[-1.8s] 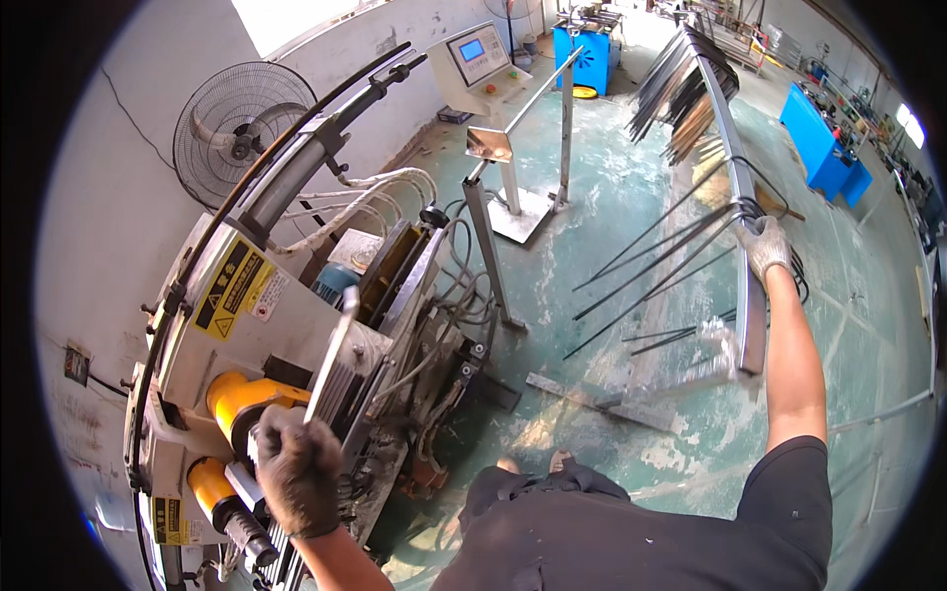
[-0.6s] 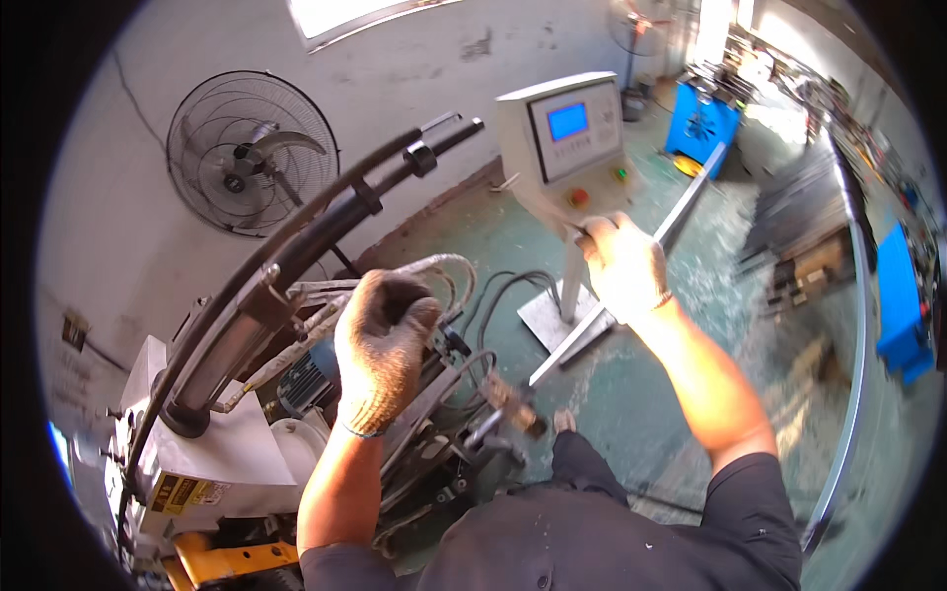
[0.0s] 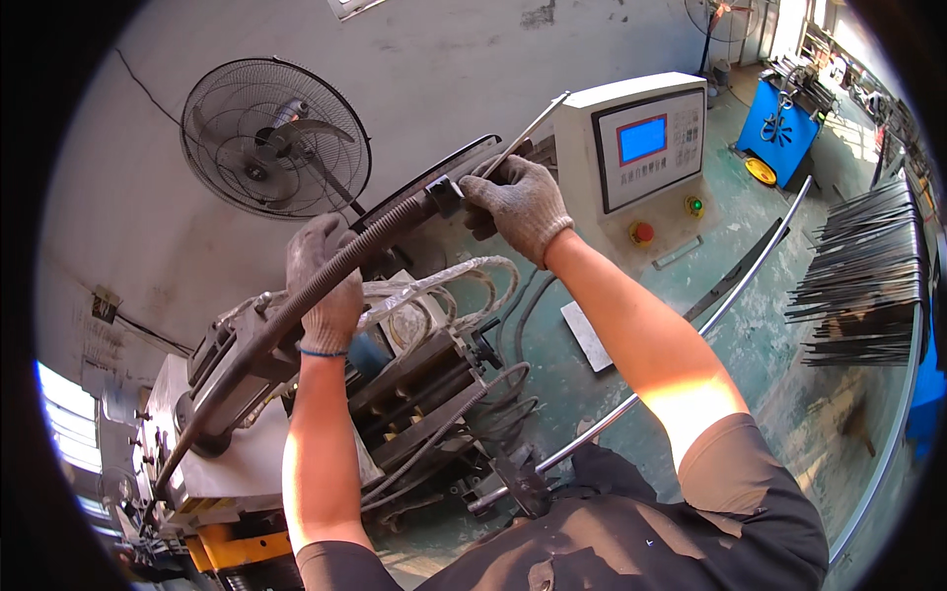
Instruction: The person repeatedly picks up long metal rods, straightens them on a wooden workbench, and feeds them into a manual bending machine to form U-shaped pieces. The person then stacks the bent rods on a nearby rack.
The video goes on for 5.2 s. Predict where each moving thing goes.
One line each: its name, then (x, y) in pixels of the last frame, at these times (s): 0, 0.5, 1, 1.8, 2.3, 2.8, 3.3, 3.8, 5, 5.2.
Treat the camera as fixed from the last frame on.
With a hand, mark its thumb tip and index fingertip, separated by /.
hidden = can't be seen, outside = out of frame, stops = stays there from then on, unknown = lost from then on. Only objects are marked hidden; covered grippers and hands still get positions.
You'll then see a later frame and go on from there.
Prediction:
long metal hex key: (515, 146) (503, 146) (499, 134) (476, 124) (485, 125) hidden hidden hidden (329, 205) (342, 197)
left hand: (345, 237)/(334, 217) (387, 160)/(412, 162) (392, 184)/(412, 179) (401, 181)/(423, 176) (413, 198)/(431, 188) (405, 179)/(419, 182) (412, 179)/(427, 175) (417, 183)/(430, 174) (399, 189)/(412, 184) (397, 187)/(410, 183)
right hand: (467, 180)/(469, 188) (457, 170)/(458, 178) (442, 179)/(444, 184) (441, 179)/(460, 178) (448, 58)/(455, 66) (509, 105)/(490, 89) (503, 97)/(487, 82) (433, 113)/(420, 101) (337, 230)/(351, 209) (352, 213)/(362, 198)

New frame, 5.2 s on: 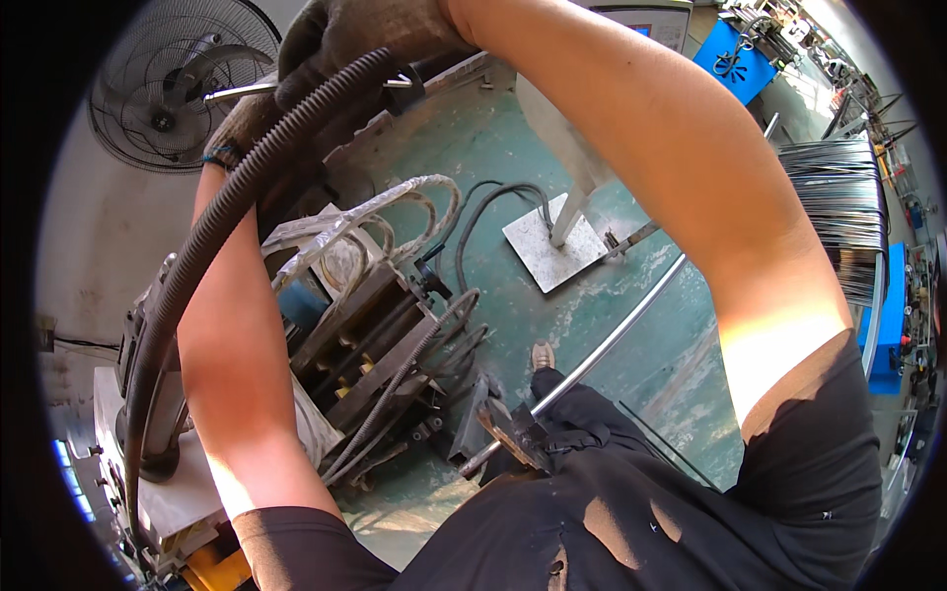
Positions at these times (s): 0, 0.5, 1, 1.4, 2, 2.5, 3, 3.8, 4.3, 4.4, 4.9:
long metal hex key: (257, 89) (262, 44) (236, 8) (481, 83) (449, 100) (454, 92) (456, 92) (449, 75) stops
left hand: (332, 77)/(348, 75) (345, 85)/(350, 88) (317, 82)/(342, 78) (361, 72)/(367, 79) (317, 51)/(337, 71) (321, 57)/(334, 67) (314, 54)/(328, 75) (322, 74)/(325, 79) (331, 64)/(334, 74) (334, 66)/(334, 72) (327, 74)/(331, 77)
right hand: (271, 105)/(286, 91) (284, 67)/(279, 62) (267, 46)/(269, 35) (413, 89)/(437, 101) (400, 93)/(398, 103) (404, 89)/(397, 99) (404, 89)/(396, 98) (386, 70)/(380, 91) (393, 67)/(387, 95) (399, 70)/(393, 95) (396, 74)/(393, 95)

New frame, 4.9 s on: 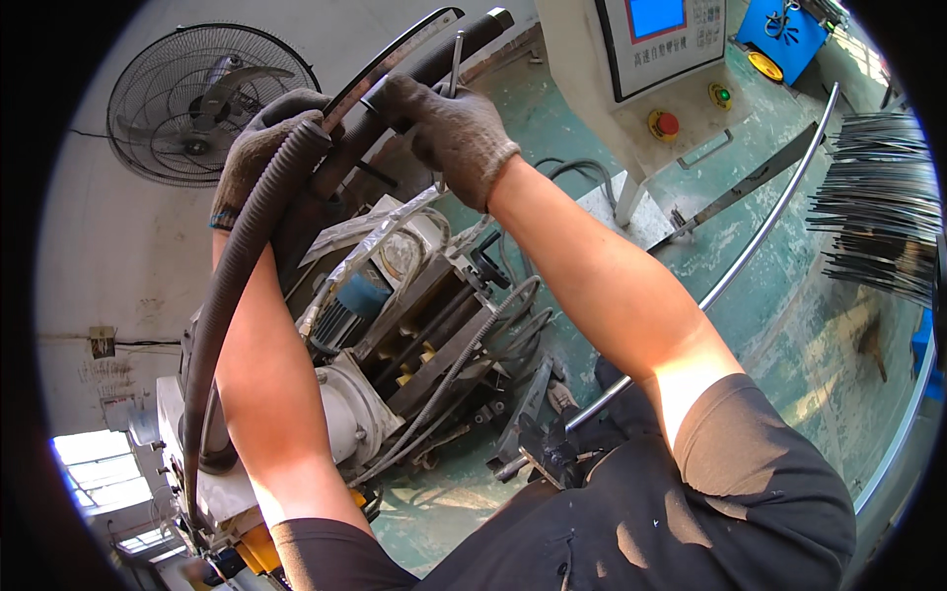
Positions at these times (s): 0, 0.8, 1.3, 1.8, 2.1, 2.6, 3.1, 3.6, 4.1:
long metal hex key: (453, 80) (678, 202) (854, 265) (877, 172) (880, 123) (844, 54) (773, 10) outside outside
left hand: (315, 110)/(326, 107) (284, 102)/(303, 103) (396, 213)/(400, 208) (861, 160)/(859, 156) (864, 107)/(864, 107) (847, 58)/(846, 49) (804, 75)/(797, 74) (784, 50)/(780, 55) outside
right hand: (390, 92)/(397, 111) (656, 215)/(624, 245) (859, 248)/(842, 252) (885, 166)/(870, 160) (897, 133)/(890, 127) (849, 68)/(844, 56) (777, 11)/(772, 10) outside outside

